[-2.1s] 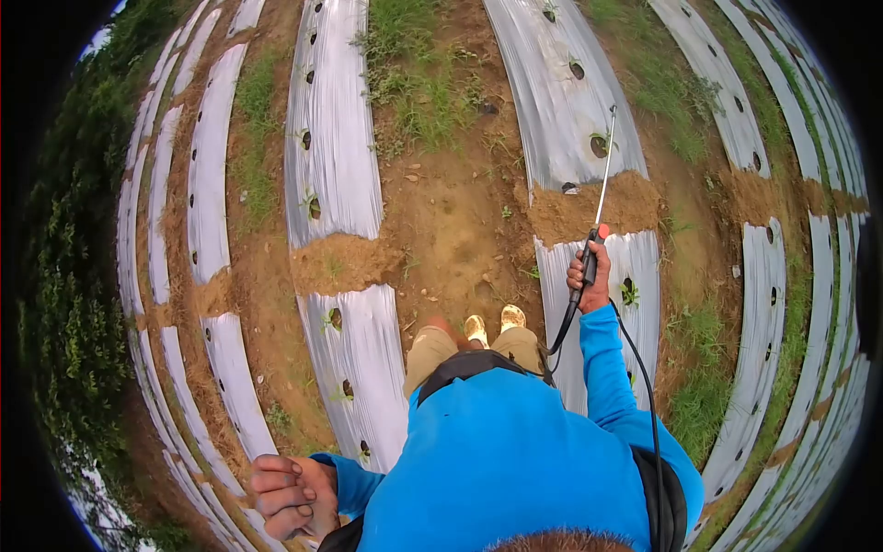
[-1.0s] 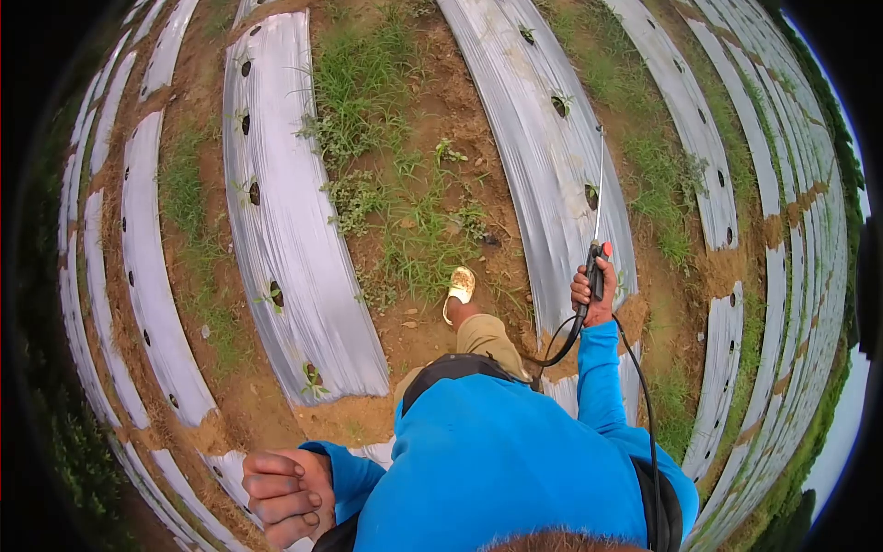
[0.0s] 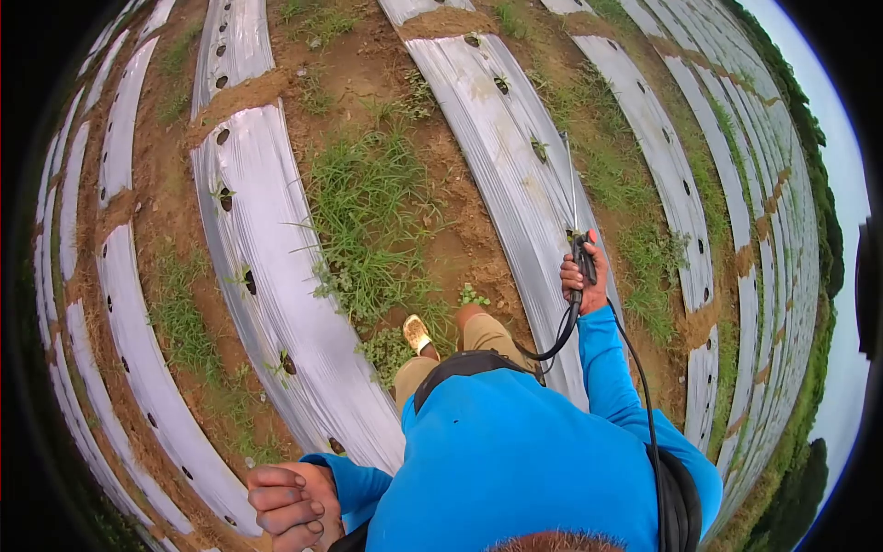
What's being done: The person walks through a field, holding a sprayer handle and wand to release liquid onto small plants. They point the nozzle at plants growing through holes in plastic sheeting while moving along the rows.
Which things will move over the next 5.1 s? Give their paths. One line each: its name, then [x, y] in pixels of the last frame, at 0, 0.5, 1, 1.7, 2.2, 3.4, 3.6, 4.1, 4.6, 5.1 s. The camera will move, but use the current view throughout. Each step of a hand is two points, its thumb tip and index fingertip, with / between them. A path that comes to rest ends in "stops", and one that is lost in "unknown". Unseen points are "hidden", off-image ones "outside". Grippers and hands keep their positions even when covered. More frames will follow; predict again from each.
sprayer wand with black handle: [578, 243] [513, 104] [445, 7] outside outside outside outside outside outside outside
left hand: [317, 537]/[311, 535] [235, 60]/[223, 85] outside unknown
right hand: [589, 244]/[574, 258] [520, 108]/[508, 118] [451, 10]/[442, 16] outside outside outside outside outside outside outside

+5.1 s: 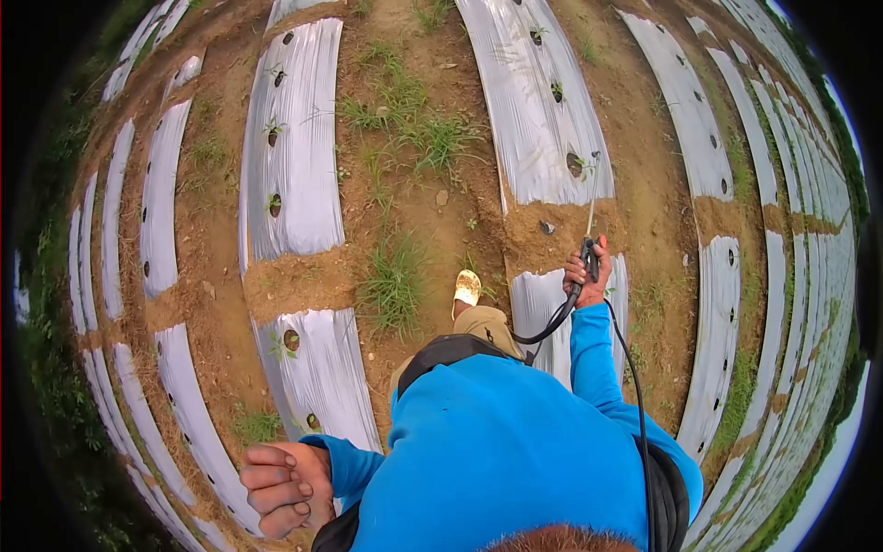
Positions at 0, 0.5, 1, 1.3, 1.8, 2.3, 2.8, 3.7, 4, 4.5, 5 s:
sprayer wand with black handle: [588, 241] [544, 88] outside outside outside outside outside outside outside outside outside
left hand: [310, 526]/[299, 507] [245, 85]/[239, 107] outside outside outside outside unknown
right hand: [599, 245]/[584, 255] [549, 93]/[538, 102] outside outside outside outside outside outside outside outside outside

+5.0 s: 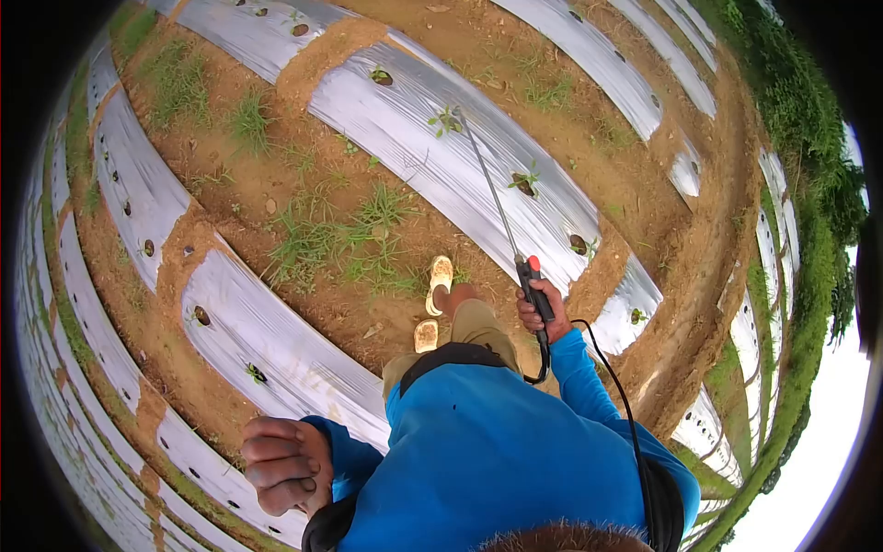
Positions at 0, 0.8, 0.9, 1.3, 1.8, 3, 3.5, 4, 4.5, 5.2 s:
sprayer wand with black handle: [523, 265] [390, 94] [362, 79] [269, 21] [234, 15] outside hidden hidden hidden hidden
left hand: [312, 501]/[303, 487] [86, 200]/[107, 226] [83, 179]/[100, 198] unknown
right hand: [535, 281]/[526, 297] [394, 99]/[400, 113] [367, 83]/[372, 96] [274, 20]/[274, 31] [237, 16]/[236, 23] outside/[161, 3] unknown

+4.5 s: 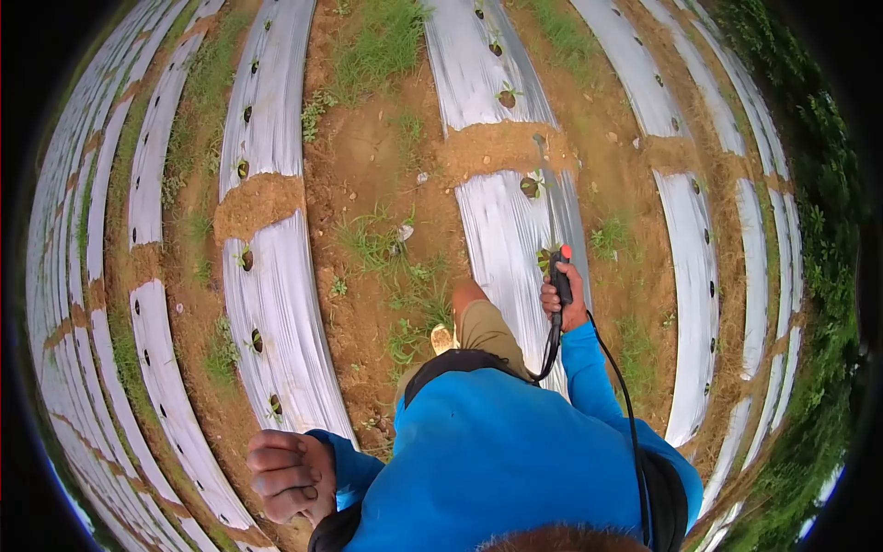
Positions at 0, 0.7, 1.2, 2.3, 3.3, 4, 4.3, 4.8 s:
sprayer wand with black handle: [556, 257] [497, 54] [452, 6] outside outside outside stops
left hand: [305, 504]/[314, 494] outside/[258, 26] outside outside outside outside unknown
right hand: [561, 263]/[553, 279] [499, 56]/[494, 68] [454, 6]/[449, 14] outside outside outside stops

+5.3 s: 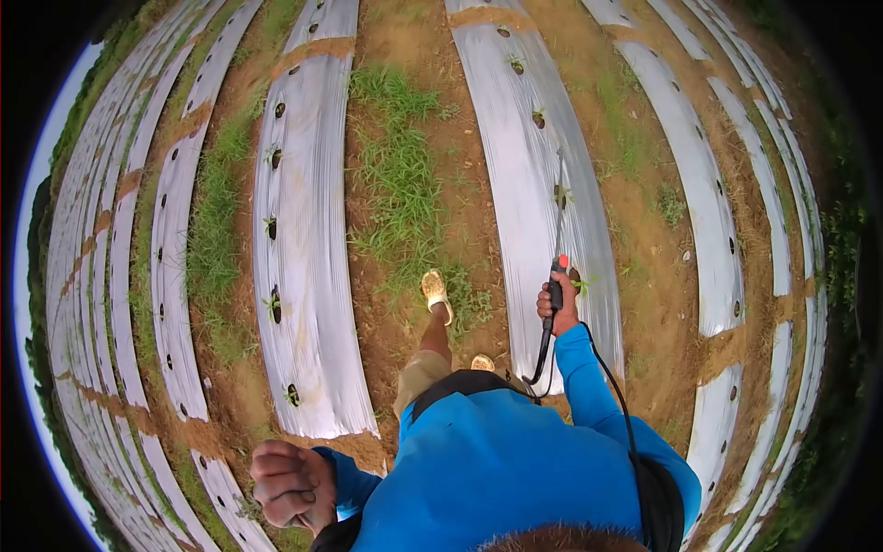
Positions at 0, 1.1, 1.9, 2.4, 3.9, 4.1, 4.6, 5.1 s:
sprayer wand with black handle: [556, 266] [478, 23] outside outside outside outside outside outside
left hand: [307, 502]/[308, 497] outside outside outside outside outside stops
right hand: [557, 272]/[550, 287] [477, 24]/[473, 32] outside outside outside outside outside outside

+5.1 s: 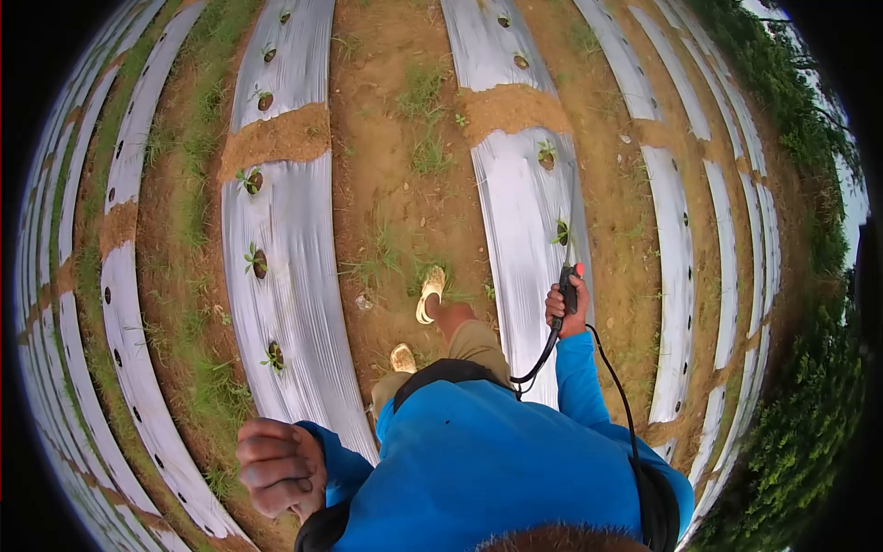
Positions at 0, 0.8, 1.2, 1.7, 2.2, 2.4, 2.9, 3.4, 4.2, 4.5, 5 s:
sprayer wand with black handle: [568, 270] [522, 59] [501, 5] outside outside outside outside outside outside stops
left hand: [297, 489]/[306, 487] outside outside outside outside outside unknown
right hand: [574, 278]/[561, 291] [526, 63]/[517, 71] [510, 7]/[498, 11] outside outside outside outside outside outside stops

